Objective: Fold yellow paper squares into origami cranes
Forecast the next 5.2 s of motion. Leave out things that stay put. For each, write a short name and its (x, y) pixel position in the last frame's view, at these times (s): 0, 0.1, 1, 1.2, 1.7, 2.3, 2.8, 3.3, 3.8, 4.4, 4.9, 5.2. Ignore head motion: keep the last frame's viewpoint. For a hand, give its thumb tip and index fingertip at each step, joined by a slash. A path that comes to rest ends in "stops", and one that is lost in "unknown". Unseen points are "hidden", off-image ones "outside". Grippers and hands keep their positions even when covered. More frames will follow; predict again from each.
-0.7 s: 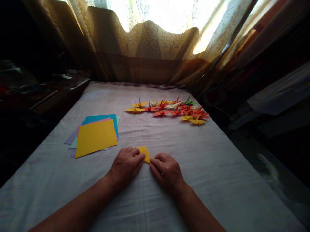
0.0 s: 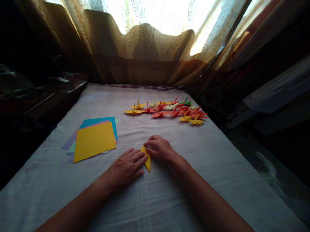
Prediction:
partly folded yellow origami paper: (146, 159) (147, 159) (146, 160) (149, 154) (156, 152) (150, 156) (152, 153) (152, 153) (152, 153) (151, 152) (151, 157) (153, 157)
left hand: (144, 171)/(148, 159) (145, 172)/(148, 159) (148, 178)/(148, 160) (147, 174)/(147, 157) (153, 170)/(153, 155) (147, 166)/(149, 162) (149, 161)/(146, 164) (147, 157)/(145, 160) (147, 159)/(145, 160) (144, 157)/(145, 159) (145, 156)/(150, 154) (145, 156)/(149, 154)
right hand: (147, 148)/(144, 146) (147, 149)/(143, 146) (148, 153)/(146, 152) (154, 149)/(150, 148) (161, 159)/(156, 146) (154, 161)/(154, 163) (157, 160)/(158, 162) (157, 156)/(159, 160) (158, 155)/(158, 157) (159, 157)/(157, 156) (160, 160)/(154, 156) (159, 159)/(157, 161)

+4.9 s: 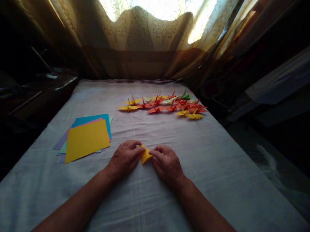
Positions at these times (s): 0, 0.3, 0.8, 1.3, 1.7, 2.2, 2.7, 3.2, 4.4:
partly folded yellow origami paper: (146, 155) (147, 154) (149, 152) (148, 153) (148, 153) (148, 152) (152, 148) (148, 157) (140, 145)
left hand: (139, 153)/(145, 151) (139, 153)/(144, 151) (140, 152)/(142, 144) (142, 158)/(144, 145) (140, 150)/(142, 142) (142, 150)/(142, 142) (137, 152)/(144, 142) (140, 155)/(146, 147) (132, 149)/(138, 144)
right hand: (155, 157)/(149, 154) (154, 157)/(152, 159) (157, 154)/(155, 147) (156, 154)/(154, 148) (155, 155)/(152, 149) (150, 163)/(152, 142) (161, 152)/(161, 138) (159, 157)/(150, 149) (146, 147)/(144, 142)

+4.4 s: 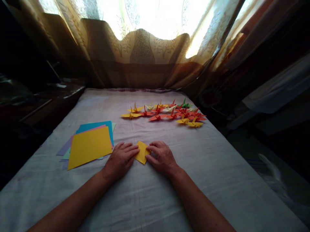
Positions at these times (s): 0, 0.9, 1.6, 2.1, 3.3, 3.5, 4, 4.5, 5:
left hand: (134, 156)/(140, 152) (138, 160)/(140, 151) (136, 157)/(140, 152) (132, 151)/(135, 152) (134, 146)/(131, 155) (134, 146)/(132, 155) (135, 146)/(133, 154) (135, 145)/(135, 150) (135, 145)/(135, 149)
right hand: (147, 155)/(146, 150) (145, 157)/(145, 150) (147, 149)/(146, 152) (149, 148)/(146, 148) (147, 150)/(146, 151) (147, 152)/(145, 151) (148, 152)/(147, 153) (146, 145)/(144, 149) (138, 143)/(137, 144)

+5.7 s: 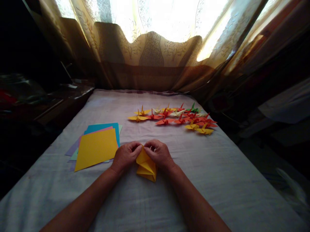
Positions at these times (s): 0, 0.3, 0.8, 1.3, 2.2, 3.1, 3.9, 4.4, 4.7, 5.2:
left hand: (141, 146)/(142, 150) (140, 146)/(141, 149) (140, 146)/(141, 149) (141, 146)/(141, 149) (141, 145)/(140, 151) (142, 146)/(142, 149) (144, 149)/(142, 152) (147, 149)/(147, 153) (147, 149)/(145, 155) (148, 150)/(143, 157)

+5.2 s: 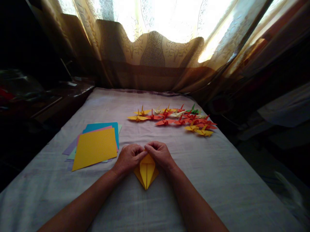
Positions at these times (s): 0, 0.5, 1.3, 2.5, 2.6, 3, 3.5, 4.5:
left hand: (147, 150)/(142, 157) (148, 152)/(144, 158) (144, 160)/(145, 154) (145, 154)/(147, 153) (147, 156)/(150, 154) (150, 157)/(149, 158) (151, 155)/(150, 159) (153, 155)/(151, 160)
right hand: (144, 146)/(146, 151) (144, 146)/(147, 150) (157, 148)/(157, 150) (156, 154)/(155, 152) (156, 154)/(156, 152) (157, 151)/(156, 150) (156, 152)/(156, 153) (154, 152)/(156, 154)

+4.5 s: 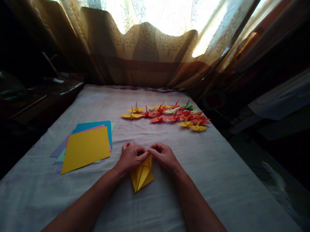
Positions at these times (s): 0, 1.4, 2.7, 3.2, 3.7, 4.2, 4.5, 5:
partly folded yellow origami paper: (142, 173) (143, 173) (144, 170) (145, 169) (144, 168) stops
left hand: (147, 153)/(146, 158) (148, 154)/(147, 158) (138, 182)/(145, 171) (136, 186)/(146, 178) (140, 196)/(147, 179) stops
right hand: (148, 150)/(150, 152) (149, 148)/(149, 153) (148, 148)/(148, 150) (147, 147)/(148, 149) (146, 146)/(148, 148) (144, 157)/(152, 139) (146, 150)/(153, 134) (144, 147)/(154, 131)

